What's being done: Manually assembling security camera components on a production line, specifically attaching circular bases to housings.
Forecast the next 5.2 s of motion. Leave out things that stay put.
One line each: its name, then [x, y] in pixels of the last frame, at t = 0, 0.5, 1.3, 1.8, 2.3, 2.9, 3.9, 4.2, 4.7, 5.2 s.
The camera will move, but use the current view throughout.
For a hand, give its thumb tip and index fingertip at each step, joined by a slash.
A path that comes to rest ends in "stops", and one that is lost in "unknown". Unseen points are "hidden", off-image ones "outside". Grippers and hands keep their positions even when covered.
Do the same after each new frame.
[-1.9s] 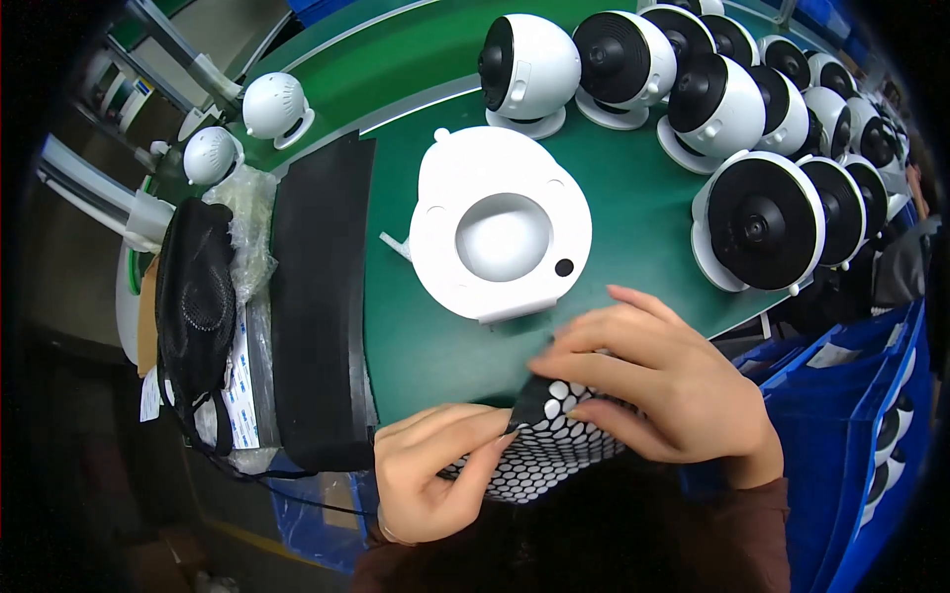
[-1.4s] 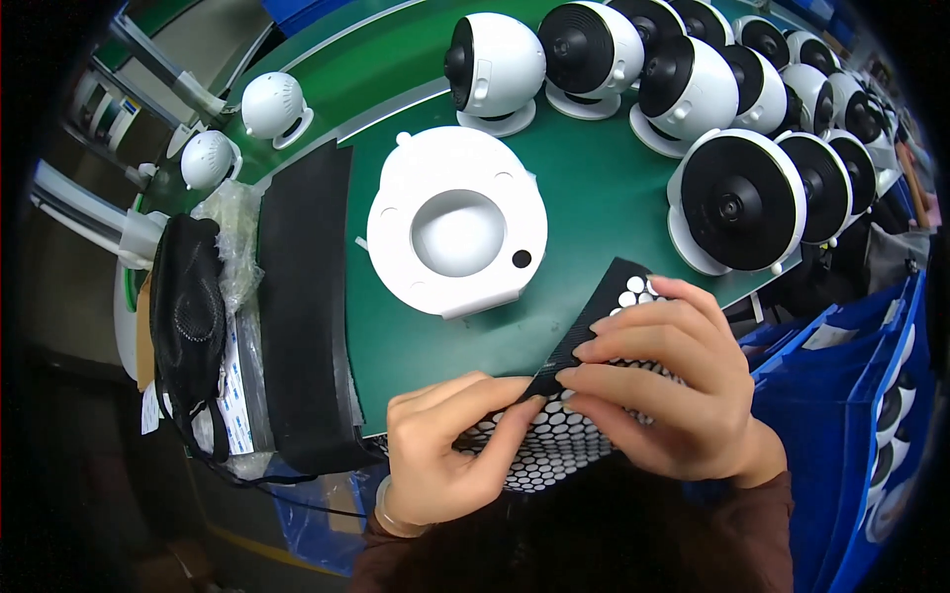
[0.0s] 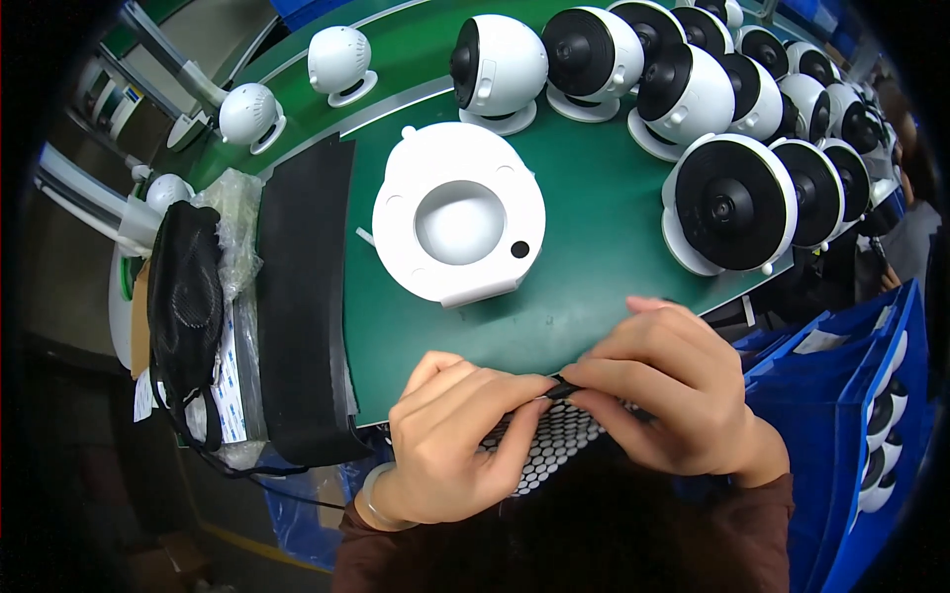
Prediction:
black sheet of round adhesive pads: [557, 433] [560, 456] [584, 428] [584, 383] [539, 366] [536, 344] [538, 378] [544, 378] [591, 461] [641, 483]
white spherical camera with ring base: [251, 116] [251, 116] [251, 116] [251, 116] [251, 116] [251, 116] [425, 28] [364, 3] hidden [812, 583]
small round black pad: hidden hidden [586, 350] [564, 363] [562, 202] [535, 189] hidden hidden hidden hidden
left hand: [529, 397]/[540, 381] [539, 405]/[542, 390] [543, 417]/[552, 363] [520, 402]/[551, 352] [474, 377]/[431, 316] [482, 338]/[436, 280] [493, 388]/[477, 373] [486, 391]/[471, 373] [542, 450]/[546, 440] [603, 460]/[610, 450]
right hand: [593, 393]/[586, 367] [599, 403]/[589, 378] [612, 354]/[613, 338] [588, 371]/[588, 357] [582, 201]/[585, 199] [536, 176]/[550, 174] [389, 21]/outside outside/[359, 4] unknown

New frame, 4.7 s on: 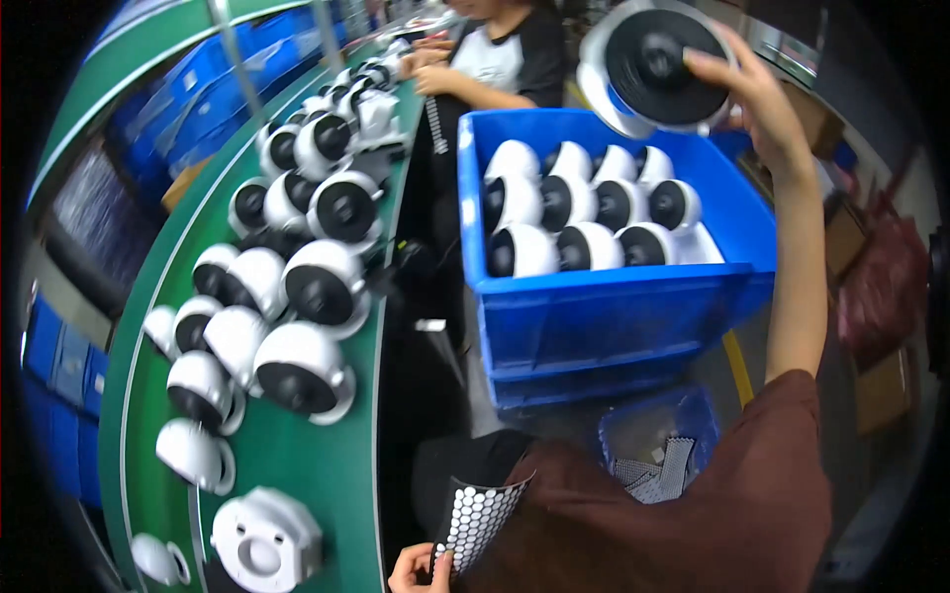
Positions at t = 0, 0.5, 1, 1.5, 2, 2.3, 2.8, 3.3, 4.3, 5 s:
black sheet of round adhesive pads: [475, 519] [518, 480] [500, 505] [397, 531] [452, 526] [505, 502] [492, 493] [409, 577] [396, 565] [404, 581]
white spherical camera with ring base: [656, 67] [735, 250] [706, 243] [706, 243] [706, 243] [706, 243] [706, 243] hidden hidden hidden
white spherical camera with ring base: [156, 559] [156, 559] [156, 559] [156, 503] [220, 156] [781, 194] [758, 241] hidden hidden hidden
left hand: [447, 551]/[440, 546] [473, 512]/[466, 506] [473, 534]/[462, 525] [409, 572]/[401, 569] [425, 566]/[409, 559] [464, 531]/[459, 520] [454, 527]/[444, 518] outside/[391, 587] [343, 578]/[342, 578] [380, 581]/[367, 577]
right hand: [698, 59]/[685, 32] [727, 243]/[737, 223] [613, 154]/[604, 117] [148, 520]/[145, 456] [351, 56]/[321, 63] [779, 194]/[786, 155] [761, 239]/[762, 219] [391, 559]/[356, 562] [526, 462]/[519, 453] [379, 556]/[358, 559]

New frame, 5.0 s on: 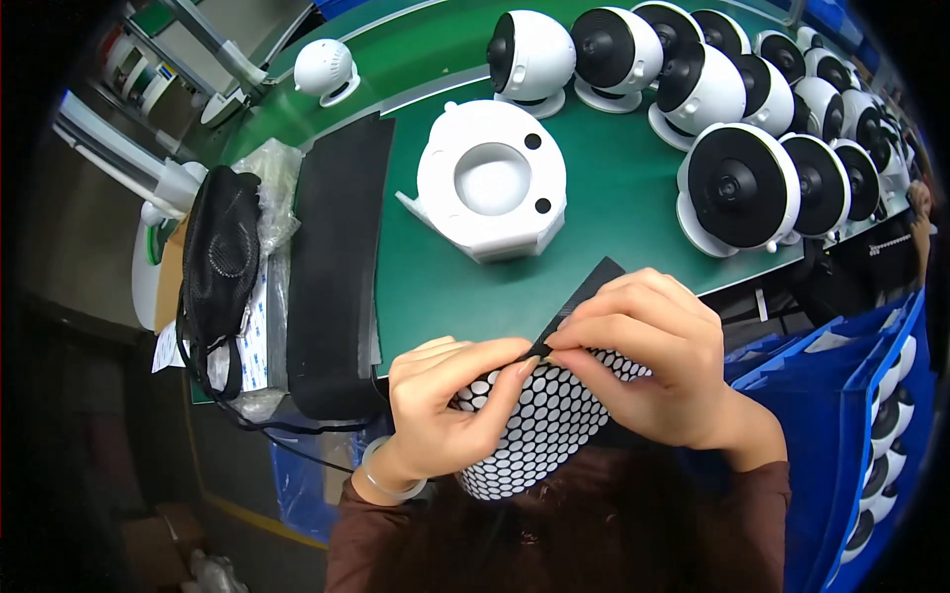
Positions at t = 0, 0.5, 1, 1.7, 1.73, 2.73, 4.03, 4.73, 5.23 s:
black sheet of round adhesive pads: [542, 408] [529, 383] [530, 378] [521, 352] [519, 349] [517, 351] [532, 388] [519, 384] [536, 349]
white spherical camera with ring base: [491, 175] [491, 175] [491, 175] [508, 171] [511, 168] [501, 178] stops
small round black pad: hidden hidden [519, 336] [478, 230] stops
small round black pad: hidden hidden hidden hidden hidden hidden hidden [532, 333] [486, 170]
left hand: [515, 365]/[517, 348] [499, 349]/[503, 329] [498, 349]/[504, 329] [510, 274]/[494, 232] [511, 273]/[497, 232] [478, 318]/[455, 261] [513, 357]/[522, 335] [503, 344]/[515, 320] [490, 280]/[457, 228]
right hand: [568, 361]/[567, 342] [551, 341]/[552, 321] [549, 339]/[551, 321] [518, 229]/[510, 211] [517, 229]/[510, 212] [545, 230]/[524, 213] [574, 351]/[567, 325] [566, 336]/[558, 321] [518, 177]/[522, 163]

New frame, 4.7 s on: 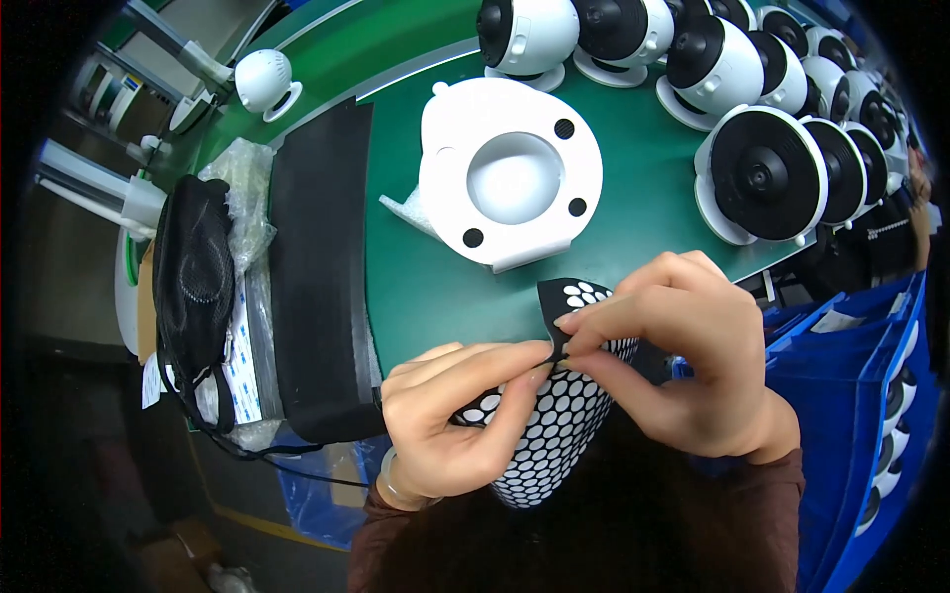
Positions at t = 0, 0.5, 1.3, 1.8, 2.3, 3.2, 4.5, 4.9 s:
black sheet of round adhesive pads: [549, 415] [562, 371] [548, 379] [553, 376] [466, 396] [495, 362] [529, 385] [547, 422]
white spherical camera with ring base: [511, 172] [511, 172] [511, 172] [511, 170] [299, 52] outside stops
white spherical camera with ring base: [264, 80] [264, 80] [264, 80] [264, 80] [345, 23] outside [531, 175] [524, 181]
small round black pad: [577, 208] [577, 208] [577, 208] [577, 208] [366, 60] hidden hidden hidden
small round black pad: [564, 129] [564, 129] [564, 129] [448, 45] [372, 7] hidden hidden hidden
small round black pad: [472, 237] [472, 237] [472, 237] [472, 237] [283, 85] hidden hidden hidden
small round black pad: [560, 357] [503, 170] [469, 169] [470, 172] [279, 31] hidden hidden hidden
left hand: [525, 368]/[539, 343] [504, 294]/[460, 233] [494, 266]/[498, 249] [496, 273]/[497, 254] [413, 318]/[426, 319] [460, 363]/[457, 370] [526, 311]/[521, 293] [544, 362]/[551, 343]
right hand: [596, 355]/[592, 345] [545, 178]/[549, 159] [501, 160]/[504, 151] [496, 148]/[485, 105] [295, 29]/[304, 26] [406, 28]/outside [497, 75]/[510, 98] [616, 353]/[607, 313]

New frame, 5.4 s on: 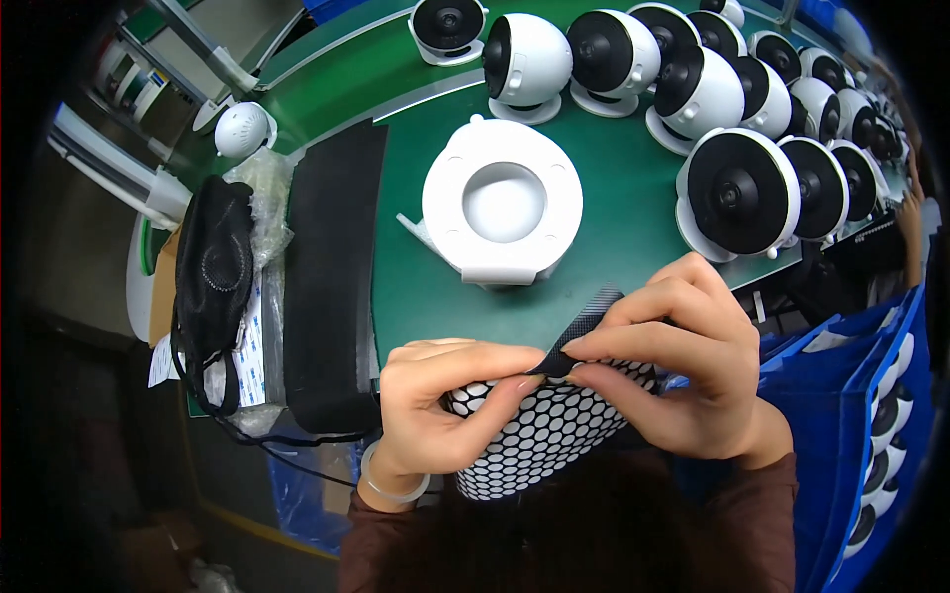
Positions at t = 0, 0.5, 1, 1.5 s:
black sheet of round adhesive pads: [546, 415] [556, 416] [570, 421] [563, 416]
left hand: [523, 379]/[539, 356] [519, 381]/[532, 350] [554, 397]/[555, 354] [547, 397]/[562, 358]
right hand: [590, 376]/[582, 346] [599, 374]/[588, 316] [630, 390]/[622, 345] [647, 378]/[633, 341]

